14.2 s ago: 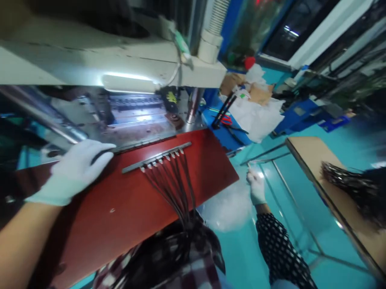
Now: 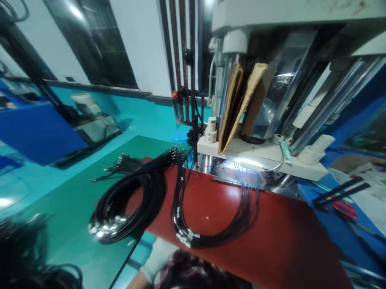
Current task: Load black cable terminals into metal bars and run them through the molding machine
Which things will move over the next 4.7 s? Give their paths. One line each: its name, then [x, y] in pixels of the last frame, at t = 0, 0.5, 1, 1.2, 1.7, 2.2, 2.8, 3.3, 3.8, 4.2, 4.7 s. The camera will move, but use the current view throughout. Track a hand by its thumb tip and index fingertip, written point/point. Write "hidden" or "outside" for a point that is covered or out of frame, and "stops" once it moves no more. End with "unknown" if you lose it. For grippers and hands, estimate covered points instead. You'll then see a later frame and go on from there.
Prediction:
bundle of black cables with metal terminals: hidden hidden hidden [115, 193] [159, 219] [237, 263] [239, 276] [245, 271] [238, 267] [241, 266] [244, 264]

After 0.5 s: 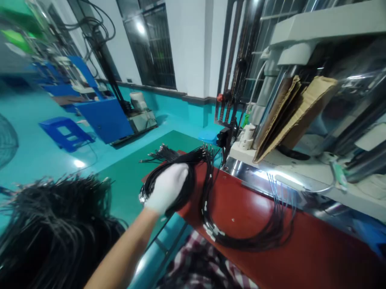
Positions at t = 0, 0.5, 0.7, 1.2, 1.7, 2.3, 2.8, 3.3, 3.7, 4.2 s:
bundle of black cables with metal terminals: hidden hidden [157, 176] [191, 208] [267, 279] outside outside [268, 282] [274, 283] [276, 282]
left hand: [184, 178]/[184, 180] [173, 165]/[176, 161] [170, 162]/[175, 160] unknown

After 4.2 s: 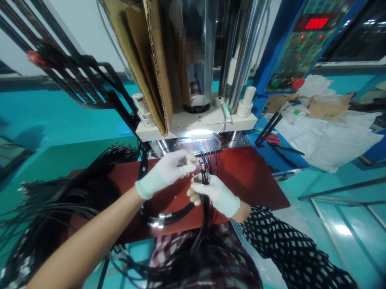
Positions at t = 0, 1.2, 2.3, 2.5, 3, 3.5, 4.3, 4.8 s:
slotted metal bar: hidden [179, 179] [185, 174] stops
bundle of black cables with metal terminals: [206, 218] [200, 219] [199, 224] [198, 221] [198, 220] [195, 224] [198, 220] [199, 220]
left hand: [197, 165]/[194, 164] [181, 166]/[181, 186] [188, 167]/[185, 179] [184, 167]/[183, 180] stops
right hand: [190, 184]/[192, 185] [182, 187]/[182, 197] [183, 191]/[190, 198] [193, 185]/[197, 185] [192, 186]/[189, 183] [179, 191]/[181, 195] [193, 179]/[196, 181] [192, 180]/[194, 179]

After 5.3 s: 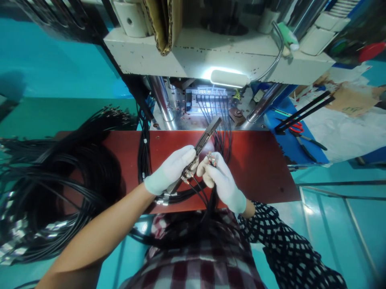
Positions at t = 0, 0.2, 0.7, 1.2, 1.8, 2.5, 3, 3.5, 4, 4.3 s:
slotted metal bar: [194, 155] [193, 155] [194, 156] [195, 153] [194, 156] [196, 154] [190, 148] [197, 161] stops
bundle of black cables with metal terminals: [210, 210] [210, 211] [210, 212] [210, 212] [211, 211] [210, 212] [210, 213] [211, 215] [213, 213] [216, 216]
left hand: [197, 150]/[195, 165] [197, 149]/[196, 164] [196, 151]/[196, 163] [198, 151]/[191, 162] [197, 152]/[196, 165] [200, 155]/[193, 164] [188, 147]/[191, 157] [200, 160]/[196, 169] stops
right hand: [203, 164]/[205, 166] [201, 163]/[201, 168] [193, 166]/[198, 178] [196, 166]/[199, 171] [206, 161]/[206, 171] [200, 166]/[202, 168] [210, 171]/[207, 169] [204, 163]/[206, 172] [224, 158]/[216, 159] [254, 174]/[244, 171]

